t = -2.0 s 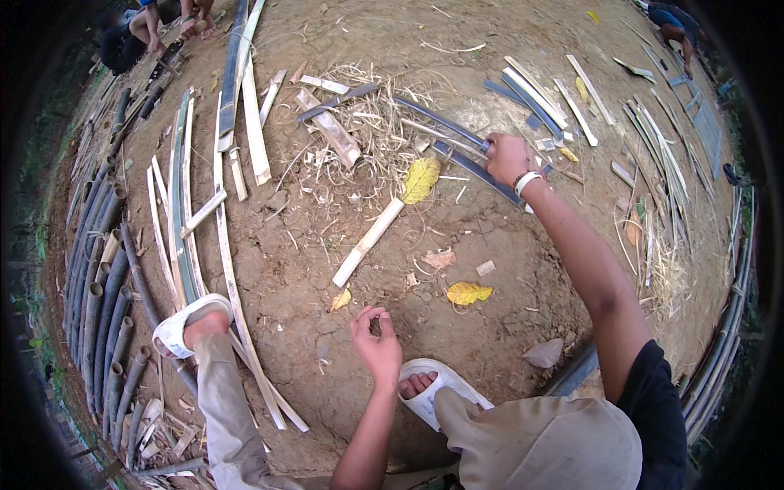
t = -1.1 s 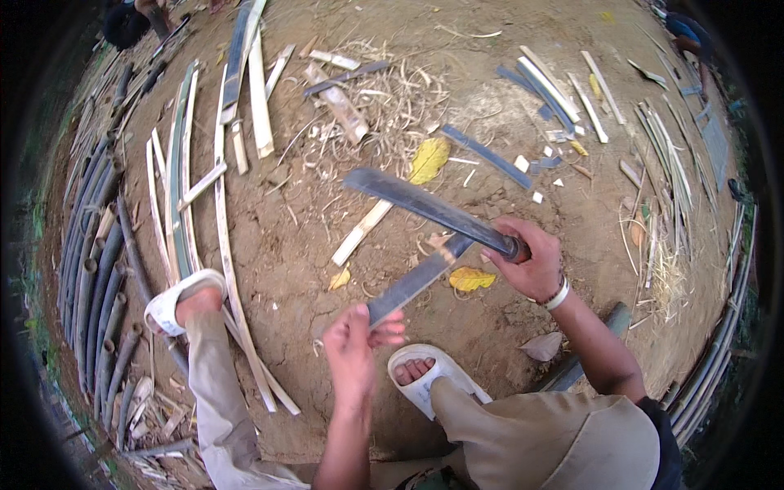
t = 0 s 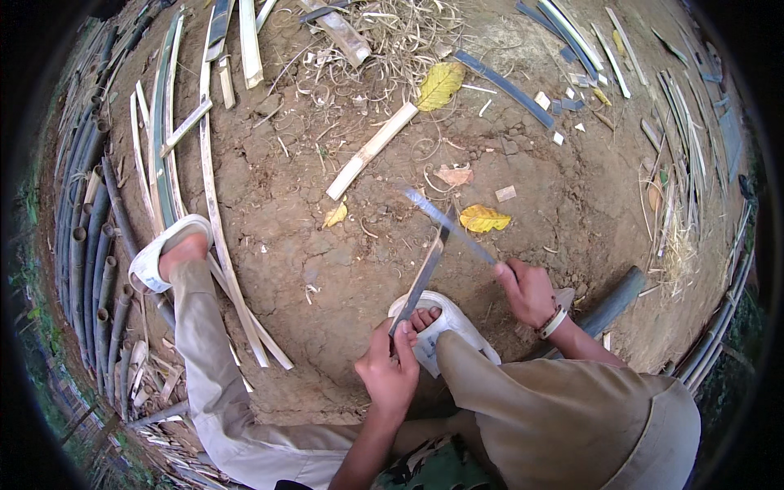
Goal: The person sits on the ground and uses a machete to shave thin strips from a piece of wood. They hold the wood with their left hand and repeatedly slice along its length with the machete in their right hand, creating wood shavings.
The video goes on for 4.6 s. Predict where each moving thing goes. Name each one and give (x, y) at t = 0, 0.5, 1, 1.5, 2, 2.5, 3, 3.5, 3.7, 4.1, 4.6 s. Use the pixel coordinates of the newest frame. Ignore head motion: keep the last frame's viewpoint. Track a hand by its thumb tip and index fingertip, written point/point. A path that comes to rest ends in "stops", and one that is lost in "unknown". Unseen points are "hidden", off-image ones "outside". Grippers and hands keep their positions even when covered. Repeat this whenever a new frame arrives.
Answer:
machete: (456, 230) (466, 231) (416, 287) (424, 259) (420, 257) (426, 233) (504, 165) (513, 70) (521, 82) (537, 100) (534, 99)
flat bamboo strip, dark on one side: (424, 272) (445, 282) (456, 276) (465, 275) (463, 275) (463, 267) (484, 255) (509, 114) (513, 94) (505, 95) (505, 95)
narrow bamboo strip, dark on one side: (326, 10) (326, 10) (326, 10) (326, 10) (326, 10) (326, 10) (326, 10) (326, 10) (326, 10) (350, 3) outside
left hand: (402, 326)/(399, 319) (424, 341)/(432, 323) (435, 344)/(446, 330) (443, 326)/(456, 318) (439, 321)/(455, 313) (438, 319)/(454, 310) (486, 329)/(497, 312) (415, 192)/(419, 180) (344, 97)/(343, 95) (295, 31)/(299, 16) (285, 41)/(278, 45)
right hand: (497, 270)/(509, 281) (504, 275)/(513, 289) (479, 309)/(500, 305) (488, 277)/(506, 287) (484, 265)/(503, 274) (482, 253)/(501, 264) (496, 266)/(505, 264) (519, 154)/(532, 148) (537, 133)/(555, 133) (557, 142)/(573, 143) (558, 137)/(570, 139)

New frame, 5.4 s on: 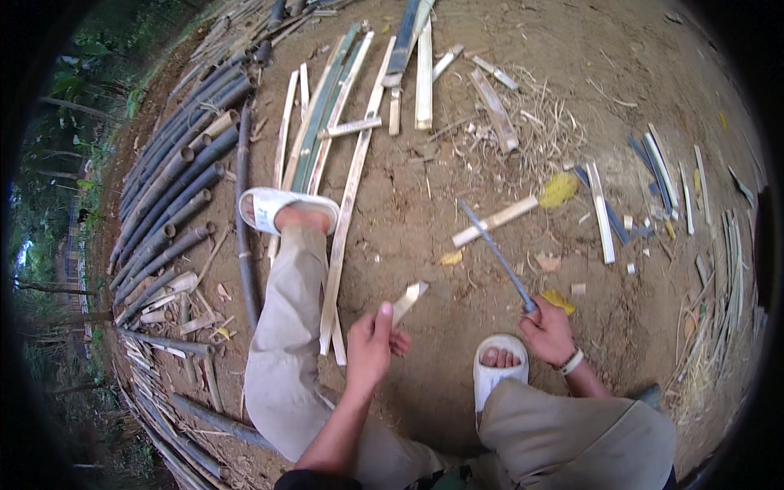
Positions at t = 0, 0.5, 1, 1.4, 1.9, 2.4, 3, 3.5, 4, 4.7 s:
machete: (499, 257) (410, 294) (403, 272) (439, 183) (408, 278) (455, 214) (442, 201) (379, 237) (399, 268) (402, 265)
narrow bamboo strip, dark on one side: (403, 305) (370, 314) (361, 318) (359, 318) (367, 320) (374, 308) (375, 306) (379, 309) (379, 315) (376, 314)
left hand: (385, 307)/(396, 326) (366, 302)/(379, 308) (369, 299)/(390, 305) (368, 298)/(387, 311) (369, 312)/(389, 309) (385, 305)/(403, 305) (376, 304)/(396, 311) (386, 309)/(397, 307) (386, 307)/(398, 313) (388, 309)/(397, 314)
right hand: (526, 321)/(530, 313) (460, 341)/(467, 330) (447, 338)/(453, 325) (436, 325)/(443, 309) (443, 336)/(453, 328) (444, 324)/(449, 312) (441, 324)/(445, 316) (434, 324)/(440, 311) (440, 324)/(445, 315) (441, 322)/(448, 313)

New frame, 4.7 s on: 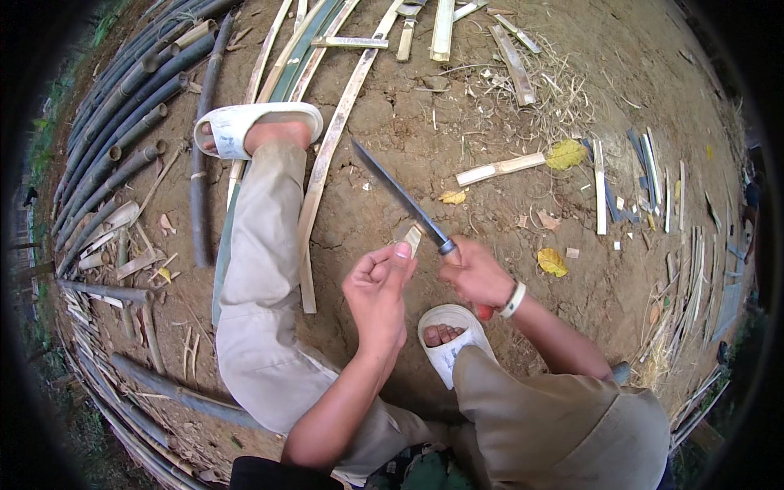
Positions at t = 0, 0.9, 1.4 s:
machete: (403, 197) (400, 194) (399, 147)
narrow bamboo strip, dark on one side: (410, 243) (409, 234) (393, 225)
left hand: (399, 244)/(403, 251) (382, 232)/(387, 244) (389, 228)/(392, 232)

